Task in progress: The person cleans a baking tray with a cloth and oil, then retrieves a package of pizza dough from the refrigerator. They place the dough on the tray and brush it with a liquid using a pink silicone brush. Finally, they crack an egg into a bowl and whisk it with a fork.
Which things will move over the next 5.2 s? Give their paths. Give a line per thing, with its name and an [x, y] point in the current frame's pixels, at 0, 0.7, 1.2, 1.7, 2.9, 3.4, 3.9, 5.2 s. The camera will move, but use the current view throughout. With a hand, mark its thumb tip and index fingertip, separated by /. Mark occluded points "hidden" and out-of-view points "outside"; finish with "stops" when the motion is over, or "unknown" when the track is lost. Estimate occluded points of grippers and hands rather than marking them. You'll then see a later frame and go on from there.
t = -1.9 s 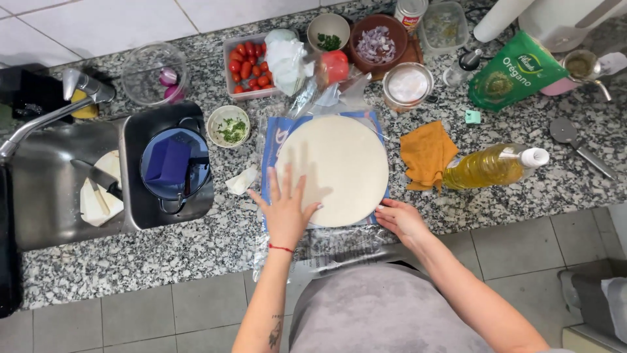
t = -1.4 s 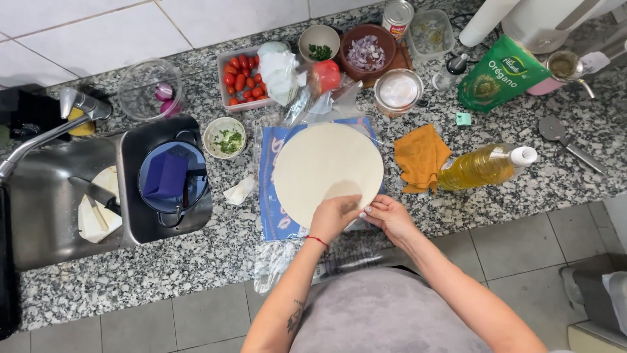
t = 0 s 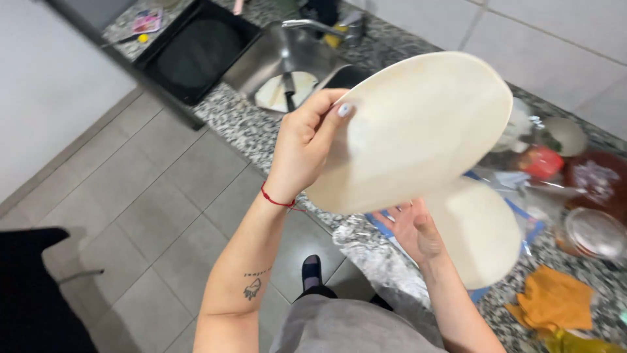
round white dough sheet: [411, 132] [164, 151] [187, 39] [176, 17] [164, 15] [169, 20] [193, 35] [195, 36]
pink silicone brush: [238, 7] [238, 7] [238, 7] [238, 7] [238, 7] [238, 7] [238, 7] outside
left hand: [345, 107]/[358, 97] [125, 172]/[120, 162] [162, 46]/[158, 34] outside outside [133, 27]/[141, 23] [165, 22]/[175, 17] outside
right hand: [408, 219]/[409, 201] [197, 150]/[204, 137] [206, 44]/[214, 38] [171, 29]/[183, 16] [143, 64]/[152, 62] [165, 114]/[174, 112] [178, 64]/[186, 64] outside

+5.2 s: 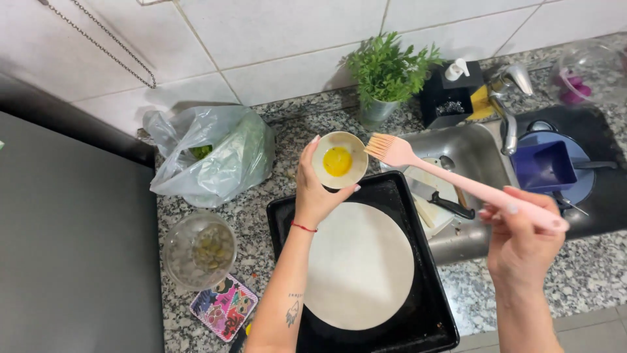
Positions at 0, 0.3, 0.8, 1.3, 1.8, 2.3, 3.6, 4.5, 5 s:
small cream bowl with egg yolk: [339, 160] [408, 229] [442, 341] [400, 333] [356, 306] [343, 297] [282, 330] [289, 310] [270, 333]
pink silicone brush: [460, 182] [546, 268] outside outside [402, 302] [427, 266] [366, 243] [377, 238] [348, 250]
left hand: [356, 186]/[315, 142] [426, 265]/[392, 214] outside/[431, 352] outside/[382, 345] [374, 349]/[330, 303] [365, 341]/[311, 296] outside/[242, 338] [311, 337]/[261, 310] outside/[233, 340]
right hand: [506, 204]/[511, 194] [601, 277]/[588, 267] outside outside [376, 309]/[380, 319] [420, 260]/[410, 271] [344, 258]/[344, 257] [370, 239]/[366, 244] [334, 261]/[337, 265]

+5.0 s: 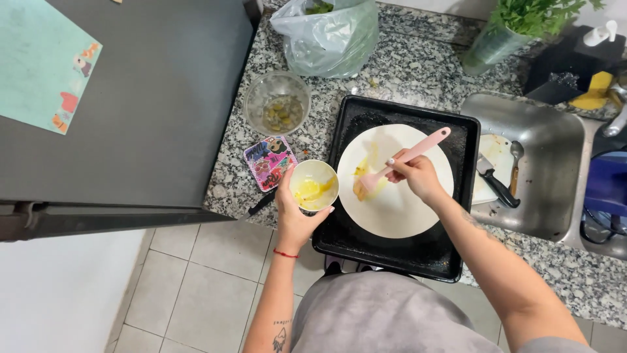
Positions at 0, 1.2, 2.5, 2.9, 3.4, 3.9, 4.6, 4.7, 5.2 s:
small cream bowl with egg yolk: [313, 185] [307, 184] [337, 173] [335, 172] [328, 168] [323, 168] [378, 176] [387, 176] [398, 177]
pink silicone brush: [403, 160] [429, 185] [473, 225] [467, 233] [473, 197] [456, 151] [410, 195] [410, 196] [452, 192]
left hand: [332, 210]/[291, 166] [325, 209]/[283, 166] [344, 197]/[324, 149] [342, 197]/[321, 146] [334, 193]/[313, 143] [332, 194]/[306, 144] [379, 203]/[378, 150] [386, 201]/[386, 148] [395, 204]/[395, 152]
right hand: [389, 160]/[388, 165] [414, 183]/[413, 186] [458, 215]/[454, 219] [458, 226]/[453, 229] [463, 189]/[458, 193] [441, 145]/[439, 149] [397, 186]/[392, 184] [401, 191]/[401, 190] [430, 192]/[426, 188]

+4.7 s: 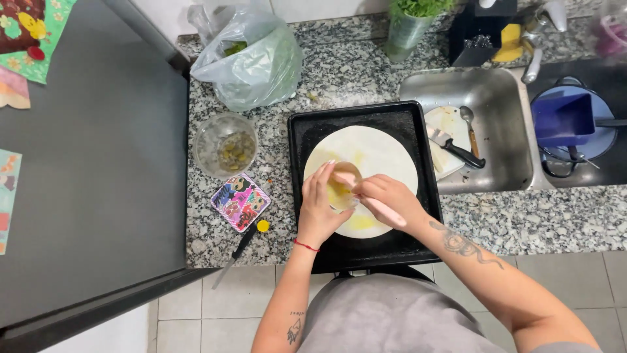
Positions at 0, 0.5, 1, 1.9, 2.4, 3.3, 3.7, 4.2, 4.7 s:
small cream bowl with egg yolk: [343, 185] [350, 184] [351, 182] [310, 195] [306, 197] [296, 204] [309, 193] [334, 77] [340, 74]
pink silicone brush: [369, 198] [401, 184] [391, 177] [390, 148] [384, 185] [383, 116] [433, 203] [443, 223] [419, 120]
left hand: [351, 209]/[332, 161] [359, 210]/[341, 163] [360, 206]/[345, 162] [326, 216]/[292, 177] [321, 218]/[285, 181] [313, 223]/[272, 189] [325, 213]/[285, 175] [358, 95]/[329, 55] [347, 141]/[323, 110]
right hand: [359, 196]/[359, 196] [383, 191]/[379, 187] [394, 172]/[386, 175] [384, 149]/[383, 150] [376, 192]/[374, 193] [373, 119]/[372, 122] [422, 201]/[417, 196] [458, 227]/[435, 212] [441, 143]/[444, 133]

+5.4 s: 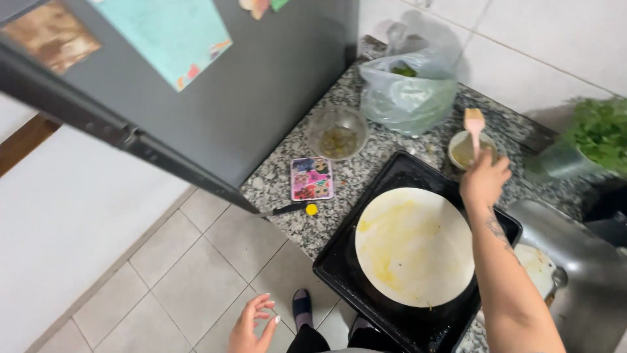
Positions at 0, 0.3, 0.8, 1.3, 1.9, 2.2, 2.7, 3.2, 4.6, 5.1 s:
dark gray refrigerator door: [191, 176] [191, 176] [191, 176] [174, 127] [103, 187] [45, 281] [114, 339] [102, 349] [6, 349] outside
brown egg: hidden hidden hidden hidden hidden [284, 197] [284, 197] [285, 200] [232, 202] [100, 176]
left hand: [276, 317]/[269, 298] [192, 339]/[183, 322] unknown
right hand: [478, 165]/[487, 150] [328, 205]/[329, 194] [2, 277]/[8, 265] [3, 68]/[21, 56] outside outside outside outside outside outside

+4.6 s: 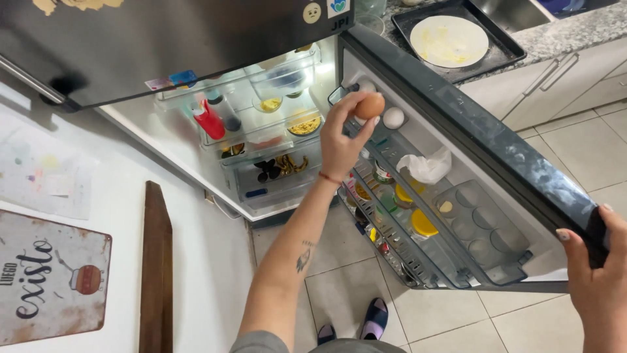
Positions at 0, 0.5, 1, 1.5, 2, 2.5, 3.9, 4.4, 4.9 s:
dark gray refrigerator door: [456, 172] [365, 223] [281, 170] [367, 77] [367, 77] hidden hidden hidden hidden
brown egg: [369, 106] [265, 202] [347, 200] [420, 199] [477, 133] [505, 69] [392, 37] [386, 43] [385, 43]
left hand: [372, 123]/[364, 99] [235, 250]/[210, 214] [221, 299]/[216, 281] [475, 150]/[465, 128] [536, 49]/[528, 45] outside outside outside outside
right hand: [563, 235]/[600, 211] [467, 339]/[461, 310] outside [485, 137]/[483, 115] [539, 49]/[535, 40] [542, 7]/outside outside outside outside

